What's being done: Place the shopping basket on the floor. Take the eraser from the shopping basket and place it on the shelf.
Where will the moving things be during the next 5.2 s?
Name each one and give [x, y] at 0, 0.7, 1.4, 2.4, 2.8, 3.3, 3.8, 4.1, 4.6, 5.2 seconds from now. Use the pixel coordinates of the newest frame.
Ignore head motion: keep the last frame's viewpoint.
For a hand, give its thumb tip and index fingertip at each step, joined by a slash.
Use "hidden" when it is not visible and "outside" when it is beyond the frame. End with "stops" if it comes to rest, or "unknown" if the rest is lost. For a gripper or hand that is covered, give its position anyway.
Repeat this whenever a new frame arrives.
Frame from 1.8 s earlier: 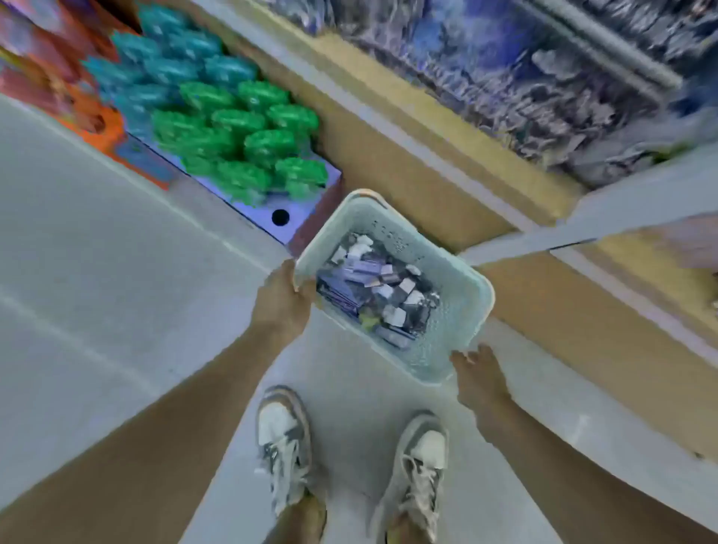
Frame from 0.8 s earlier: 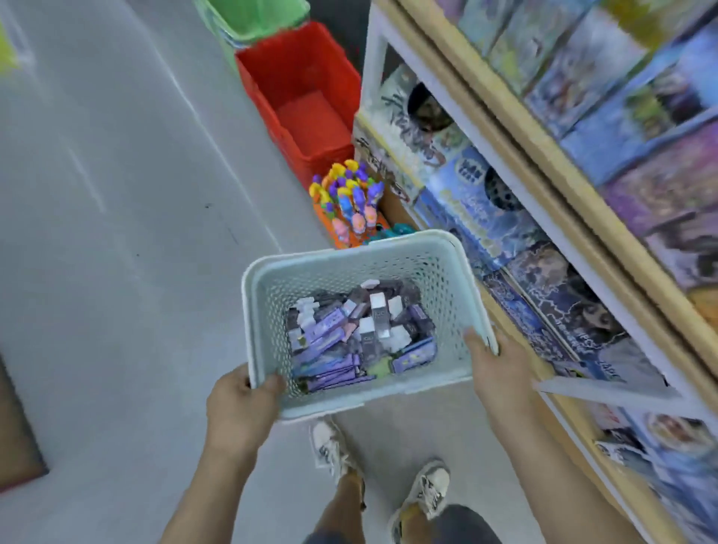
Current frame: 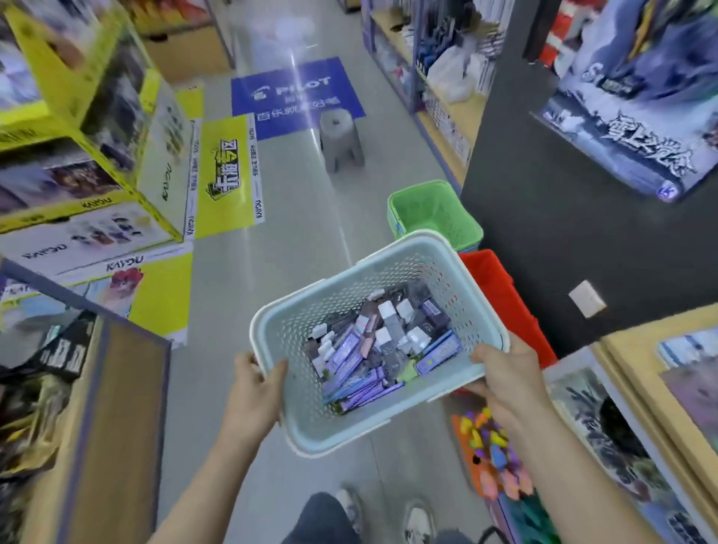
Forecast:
pale green shopping basket: [379, 342] [340, 98] [360, 48] [405, 79] [404, 111] stops
left hand: [283, 356]/[273, 364] [286, 100]/[287, 92] [330, 29]/[330, 37] [391, 65]/[395, 66] [395, 99]/[400, 101] [398, 103]/[404, 104] [405, 98]/[409, 101] [401, 114]/[399, 120] [404, 125]/[414, 124] [409, 124]/[409, 126]
right hand: [474, 357]/[468, 328] [400, 91]/[402, 97] [399, 53]/[398, 61] [412, 90]/[418, 93] [406, 121]/[414, 122] [408, 125]/[415, 129] [409, 111]/[419, 112] [402, 114]/[402, 111] [408, 134]/[413, 138] [414, 128]/[418, 129]

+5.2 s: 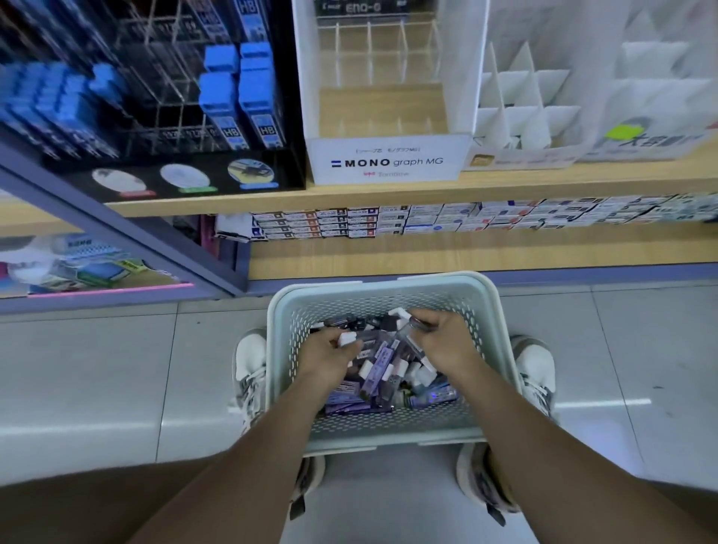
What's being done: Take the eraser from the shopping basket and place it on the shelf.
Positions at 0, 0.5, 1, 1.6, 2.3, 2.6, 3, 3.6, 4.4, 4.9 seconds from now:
dark case with white cap: hidden [382, 333] [407, 281] outside outside outside outside outside hidden hidden
dark case with white cap: hidden [395, 307] [424, 221] outside outside outside outside outside outside outside
dark case with white cap: hidden hidden [544, 334] outside hidden hidden hidden hidden outside outside
left hand: [361, 341]/[348, 334] [378, 328]/[377, 325] [383, 255]/[401, 264] outside outside outside outside outside outside outside
right hand: [411, 330]/[408, 313] [377, 311]/[386, 321] [403, 281]/[385, 292] outside outside outside outside outside outside outside

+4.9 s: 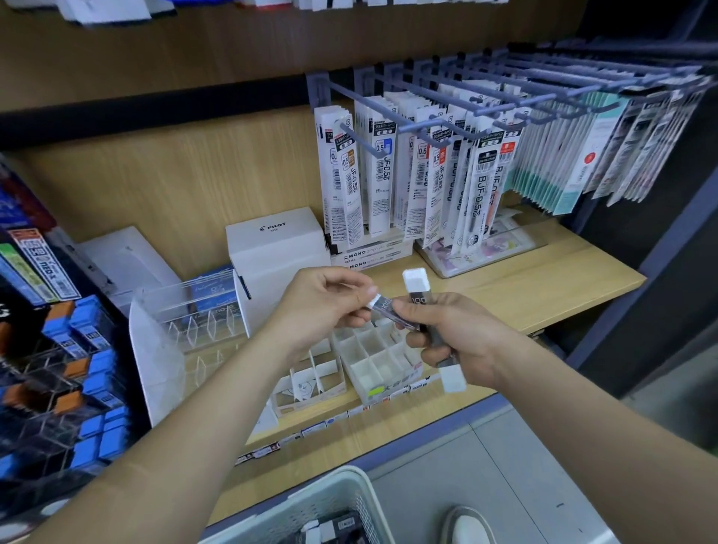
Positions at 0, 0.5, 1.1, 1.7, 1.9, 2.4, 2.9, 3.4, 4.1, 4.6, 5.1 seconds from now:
dark case with white cap: [389, 311] [372, 305] [380, 307] [378, 308] [381, 311] hidden hidden hidden hidden hidden hidden
dark case with white cap: [420, 294] [436, 299] [425, 320] [441, 298] [420, 301] [399, 313] [380, 319] [377, 308] [381, 308] [382, 309] hidden
dark case with white cap: [449, 368] [458, 372] [463, 392] [464, 375] [451, 370] [448, 375] [438, 343] [417, 343] [421, 344] [413, 318] [389, 307]
left hand: [374, 288]/[376, 284] [372, 294]/[378, 282] [383, 303]/[381, 292] [372, 287]/[377, 280] [389, 276]/[397, 275] [384, 277]/[391, 298] [383, 298]/[376, 307] [384, 293]/[372, 286] [391, 302]/[376, 289] [378, 295]/[390, 287] [370, 290]/[370, 286]
right hand: [390, 306]/[387, 314] [430, 311]/[409, 314] [411, 346]/[411, 339] [429, 312]/[418, 312] [413, 303]/[391, 314] [401, 305]/[376, 324] [453, 331]/[441, 298] [417, 331]/[415, 310] [411, 323]/[406, 319] [426, 310]/[423, 299] [406, 301]/[398, 315]

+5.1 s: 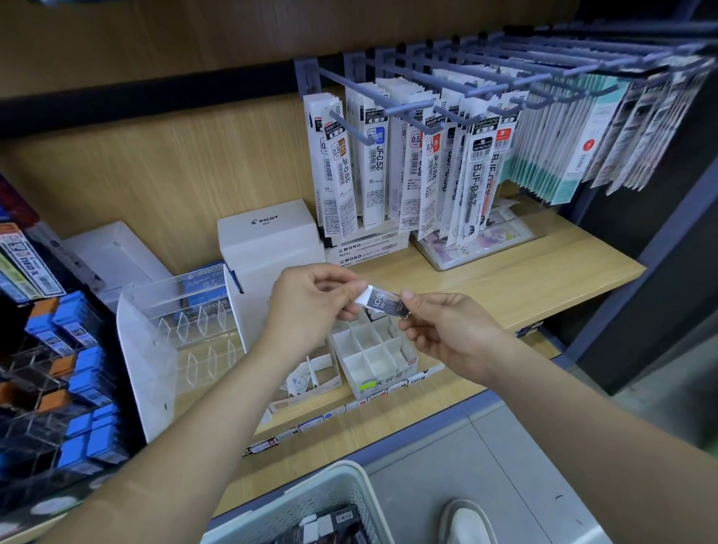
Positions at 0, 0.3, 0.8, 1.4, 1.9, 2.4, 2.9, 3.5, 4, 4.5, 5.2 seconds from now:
dark case with white cap: [383, 301] [365, 297] [372, 301] stops
dark case with pink cap: hidden hidden hidden hidden hidden hidden hidden outside outside outside [183, 485]
dark case with pink cap: hidden hidden hidden hidden hidden hidden hidden [316, 541] [307, 532] [301, 525] [301, 433]
dark case with purple cap: hidden hidden hidden hidden hidden hidden hidden outside outside outside [274, 524]
left hand: [363, 283]/[363, 279] [348, 283]/[356, 269] [371, 289]/[376, 274] [379, 295]/[375, 282] [305, 358]/[305, 372] outside outside outside outside outside outside
right hand: [400, 294]/[392, 308] [403, 303]/[401, 314] [400, 332]/[397, 329] [405, 324]/[400, 324] [408, 299]/[388, 300] outside outside/[326, 540] outside outside [297, 510]/outside [270, 475]/[277, 482]

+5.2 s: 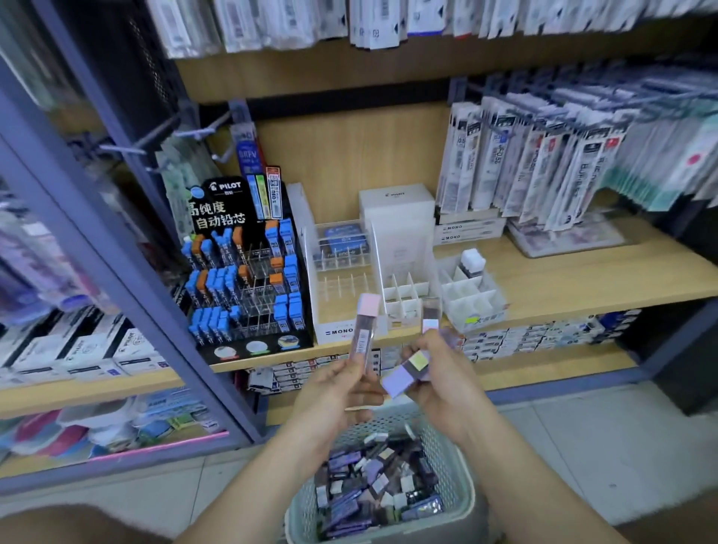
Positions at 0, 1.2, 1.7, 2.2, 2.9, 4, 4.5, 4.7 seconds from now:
dark case with pink cap: [363, 328] [415, 233] [423, 253] [432, 236] stops
dark case with pink cap: [431, 321] [482, 208] [474, 219] [452, 227] [427, 240] [420, 227] [417, 249] [420, 252]
dark case with purple cap: [407, 371] [485, 262] [489, 275] [475, 283] [469, 260] [470, 283] [489, 260] [491, 264]
left hand: [366, 356]/[378, 377] [403, 224]/[405, 230] [419, 237]/[424, 242] [441, 200]/[444, 217] [434, 242]/[438, 232] [402, 224]/[411, 206] [423, 238]/[401, 240] [424, 232]/[403, 239]
right hand: [406, 344]/[412, 346] [465, 228]/[467, 233] [466, 254]/[453, 243] [449, 262]/[437, 253] [449, 218]/[447, 226] [435, 243]/[440, 254] [472, 242]/[465, 231] [471, 246]/[465, 235]

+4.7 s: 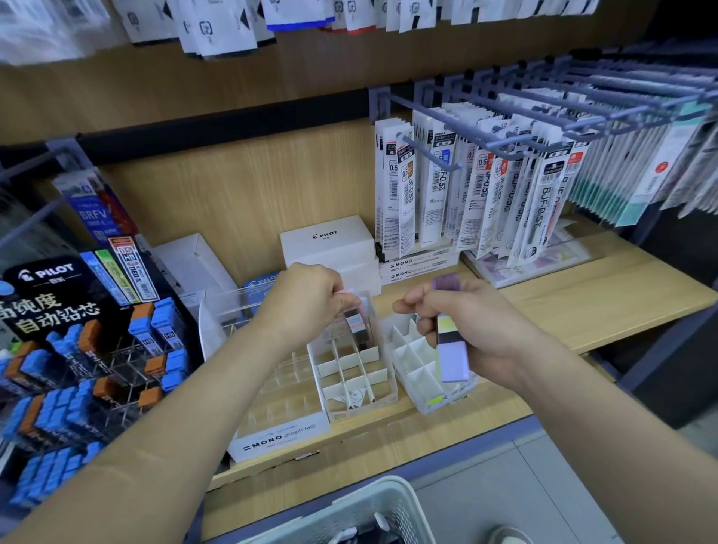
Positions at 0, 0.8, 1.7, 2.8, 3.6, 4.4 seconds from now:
dark case with purple cap: [450, 339] [423, 329] [377, 288] [341, 333] stops
dark case with white cap: hidden hidden [424, 318] [420, 308] [430, 319] [405, 289]
left hand: [360, 292]/[335, 301] [398, 288]/[384, 300] [356, 275]/[360, 268] [345, 307]/[332, 305] [332, 300]/[333, 299] [394, 267]/[403, 263]
right hand: [421, 316]/[410, 306] [431, 266]/[412, 308] [403, 275]/[397, 302] [420, 283]/[417, 295] [427, 314]/[417, 313] [489, 299]/[478, 300]

